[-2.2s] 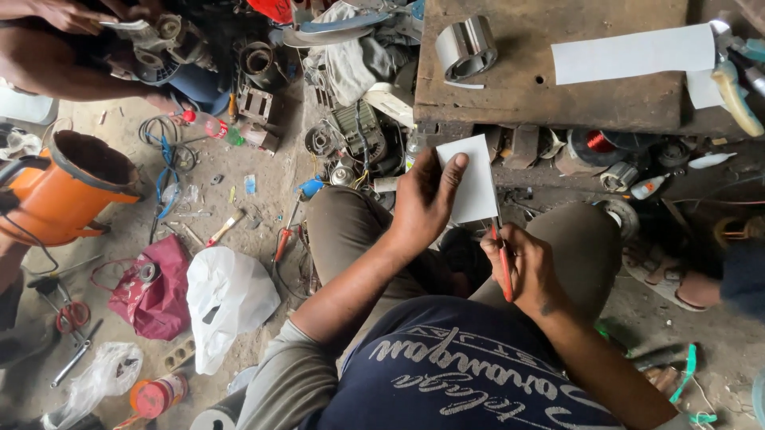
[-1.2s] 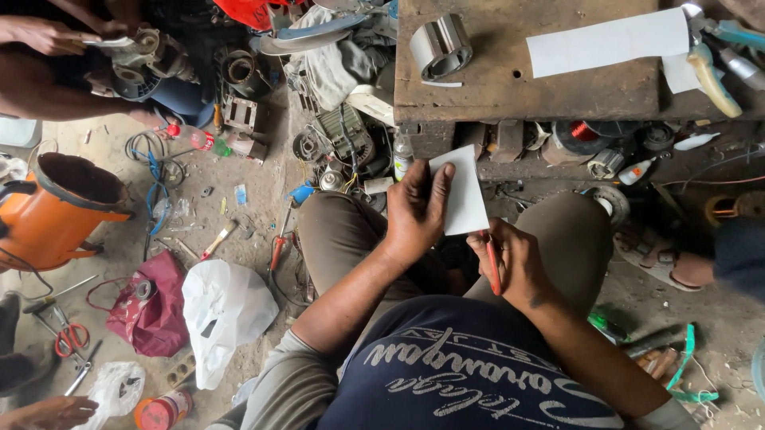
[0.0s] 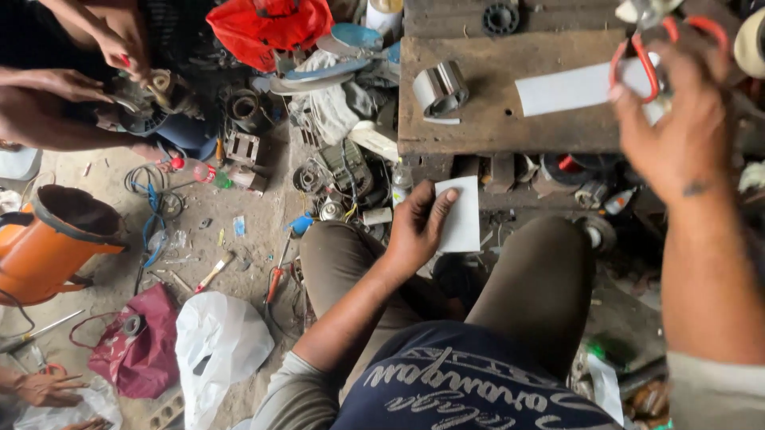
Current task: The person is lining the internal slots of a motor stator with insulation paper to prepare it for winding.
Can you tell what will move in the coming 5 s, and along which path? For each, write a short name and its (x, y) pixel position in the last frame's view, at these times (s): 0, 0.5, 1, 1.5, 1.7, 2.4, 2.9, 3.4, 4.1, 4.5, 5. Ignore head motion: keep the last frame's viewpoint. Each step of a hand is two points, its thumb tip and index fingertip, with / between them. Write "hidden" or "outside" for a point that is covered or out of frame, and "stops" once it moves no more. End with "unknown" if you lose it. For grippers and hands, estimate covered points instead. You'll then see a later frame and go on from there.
red-handled scissors: (651, 50) (720, 17) stops
small white insulation paper piece: (459, 215) (589, 58) (535, 140) (486, 179) (491, 183) (540, 154) (515, 142) (519, 145) (510, 144) (497, 148) (515, 146)
cylindrical metal motor stator: (440, 90) (440, 90) (440, 90) (440, 90) (440, 90) (452, 90) (472, 115) (483, 123) stops
left hand: (455, 192)/(445, 207) (463, 185)/(455, 163) (496, 173)/(490, 154) (466, 178)/(466, 185) (473, 173)/(470, 175) (460, 108)/(440, 69) (490, 139)/(470, 90) (502, 169)/(496, 79) (494, 177)/(485, 81) (485, 175)/(486, 79) (498, 173)/(502, 139)
right hand: (611, 108)/(641, 51) (596, 71)/(610, 52) (559, 136)/(563, 134) (470, 208)/(494, 162) (492, 186)/(495, 172) (521, 160)/(528, 151) (500, 148)/(508, 141) (500, 150)/(497, 159) (517, 146)/(523, 137) (509, 152)/(510, 141) (513, 150)/(510, 156)

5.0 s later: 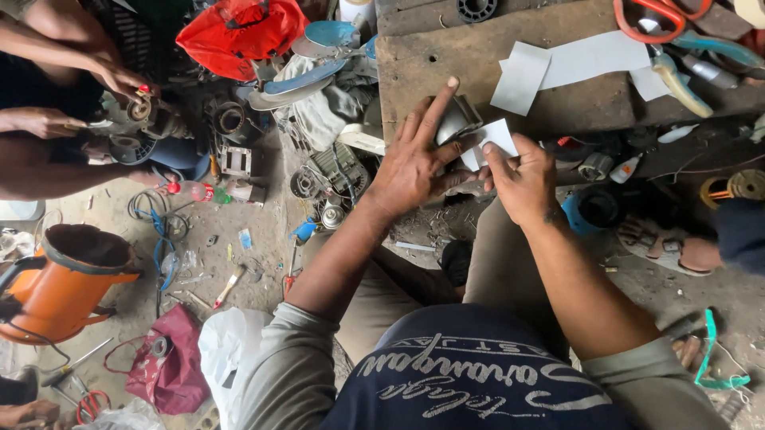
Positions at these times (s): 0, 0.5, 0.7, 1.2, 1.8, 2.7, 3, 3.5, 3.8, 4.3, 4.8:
small white insulation paper piece: (490, 142) (492, 140) (496, 136) (487, 138) (492, 134) (475, 149) (468, 149) (464, 152) (463, 152) stops
left hand: (475, 172)/(475, 138) (478, 170)/(477, 131) (480, 171)/(479, 129) (470, 173)/(474, 128) (477, 169)/(477, 130) (462, 171)/(468, 139) (459, 171)/(466, 144) stops
right hand: (488, 147)/(486, 152) (475, 152)/(490, 152) (478, 145)/(492, 147) (476, 155)/(481, 158) (482, 143)/(484, 154) (489, 167)/(473, 151) (485, 174)/(466, 160) (484, 168)/(460, 160) (487, 169)/(467, 165) (484, 166)/(470, 163) (480, 159)/(466, 153)

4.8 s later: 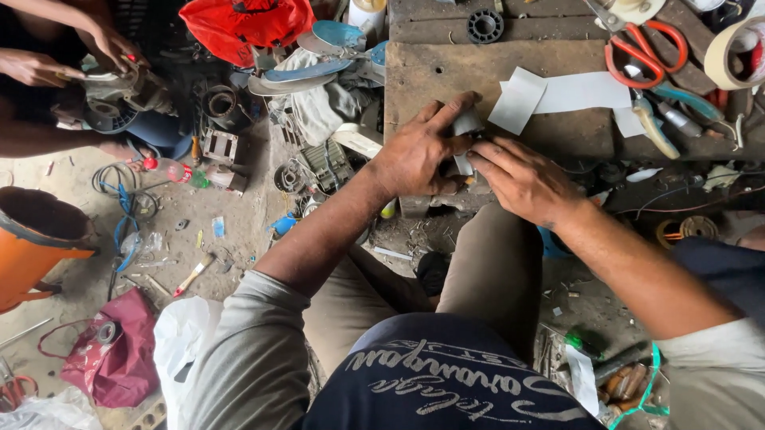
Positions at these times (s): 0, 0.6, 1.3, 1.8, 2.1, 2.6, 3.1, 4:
small white insulation paper piece: (464, 161) (466, 152) (461, 148) (463, 148) (463, 143) (465, 142) (467, 149) (435, 122)
cylindrical metal motor stator: (466, 124) (455, 124) (460, 132) (463, 131) (465, 124) (466, 125) (470, 131) (420, 105)
left hand: (460, 181)/(475, 146) (454, 179)/(476, 121) (448, 166)/(462, 92) (451, 162)/(462, 93) (451, 157)/(463, 94) (452, 157)/(470, 90) (453, 165)/(467, 108) (428, 132)/(394, 79)
right hand: (483, 167)/(471, 160) (485, 166)/(494, 97) (485, 162)/(463, 76) (487, 161)/(469, 80) (487, 153)/(481, 83) (490, 154)/(476, 80) (483, 156)/(488, 89) outside

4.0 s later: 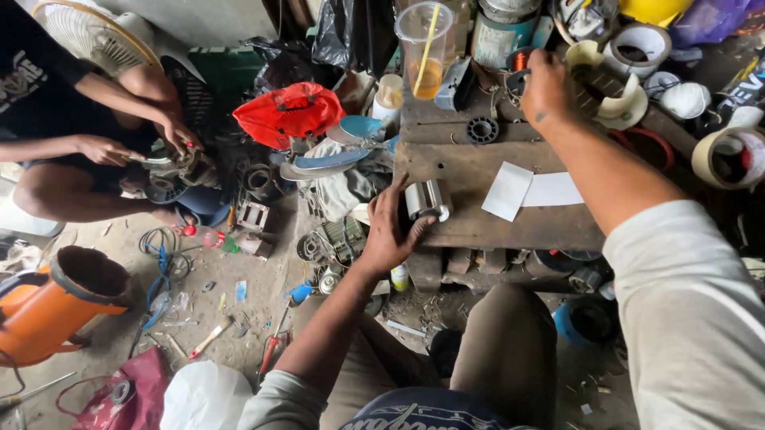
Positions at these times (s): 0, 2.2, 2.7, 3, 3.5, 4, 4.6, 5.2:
cylindrical metal motor stator: (427, 201) (437, 220) stops
black spool of copper wire: (520, 72) (489, 224) stops
metal micrometer: hidden (654, 271) (485, 338) (487, 337) (489, 335) stops
left hand: (434, 222)/(405, 177) (462, 328)/(461, 326) (468, 335)/(463, 332) (469, 337)/(464, 334) (472, 337)/(464, 332) (472, 330)/(468, 332) stops
right hand: (532, 81)/(534, 66) (665, 304)/(664, 289) (509, 360)/(509, 341) (510, 357)/(510, 345) (518, 350)/(515, 340) (540, 329)/(519, 351) (541, 330)/(519, 347) (528, 334)/(519, 353)

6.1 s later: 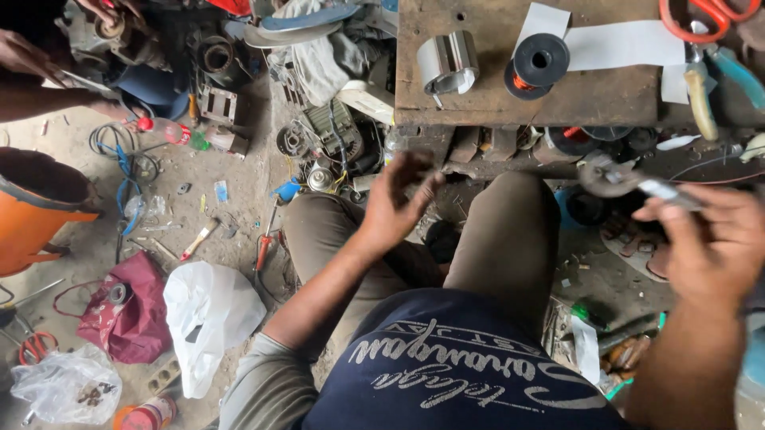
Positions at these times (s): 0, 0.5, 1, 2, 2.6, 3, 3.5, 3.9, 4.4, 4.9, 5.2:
small white insulation paper piece: (459, 82) (443, 85) (442, 85) hidden hidden (442, 94) (442, 91) (443, 96) (444, 92) stops
cylindrical metal motor stator: (448, 63) (428, 63) (431, 60) (436, 79) (429, 102) (429, 70) (431, 67) stops
black spool of copper wire: (535, 67) (535, 67) outside outside stops
metal micrometer: (633, 183) (715, 67) stops
left hand: (439, 181)/(429, 163) (440, 80)/(428, 25) (429, 109)/(432, 33) (430, 119)/(430, 54) (419, 132)/(407, 78) (423, 108)/(402, 45) (428, 109)/(404, 40) (430, 114)/(409, 47) (432, 116)/(413, 43) (427, 110)/(411, 49) (433, 112)/(410, 33)
right hand: (672, 211)/(687, 186) (596, 91)/(632, 29) (592, 23)/outside (467, 99)/(448, 50) (465, 123)/(458, 77) (464, 99)/(454, 41) (459, 100)/(460, 40) (460, 101)/(461, 43) (462, 99)/(463, 42) (461, 100)/(467, 43) (460, 101)/(459, 37)

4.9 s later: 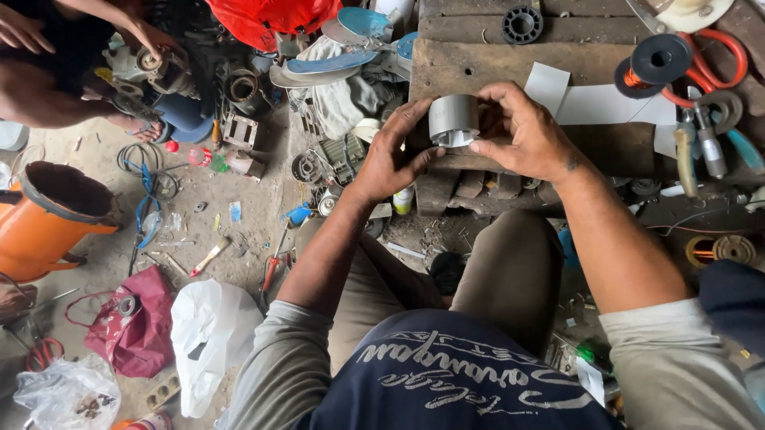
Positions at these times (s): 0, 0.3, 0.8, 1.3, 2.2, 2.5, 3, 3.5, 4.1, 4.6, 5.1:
small white insulation paper piece: (454, 139) (455, 136) (450, 119) hidden hidden hidden hidden hidden hidden hidden hidden
small white insulation paper piece: (546, 88) (546, 88) (546, 88) (546, 88) (498, 207) (455, 224) (480, 210) (512, 186) (525, 167) (519, 168) (517, 166)
cylindrical metal motor stator: (454, 121) (455, 121) (445, 105) (451, 116) (484, 125) (484, 125) (484, 125) (484, 125) (495, 138) (503, 135) (495, 133)
left hand: (443, 154)/(432, 102) (449, 157)/(432, 89) (430, 103)/(424, 79) (449, 118)/(457, 90) (477, 264)/(475, 186) (449, 221)/(441, 219) (451, 228)/(461, 213) (475, 169)/(455, 123) (481, 157)/(476, 112) (483, 167)/(484, 109) (475, 167)/(475, 108)
right hand: (475, 147)/(483, 98) (474, 148)/(475, 93) (567, 125)/(565, 107) (528, 150)/(551, 101) (520, 194)/(519, 188) (478, 217)/(467, 206) (482, 207)/(486, 206) (506, 199)/(515, 181) (516, 172)/(529, 169) (510, 165)/(523, 167) (504, 163)/(524, 164)

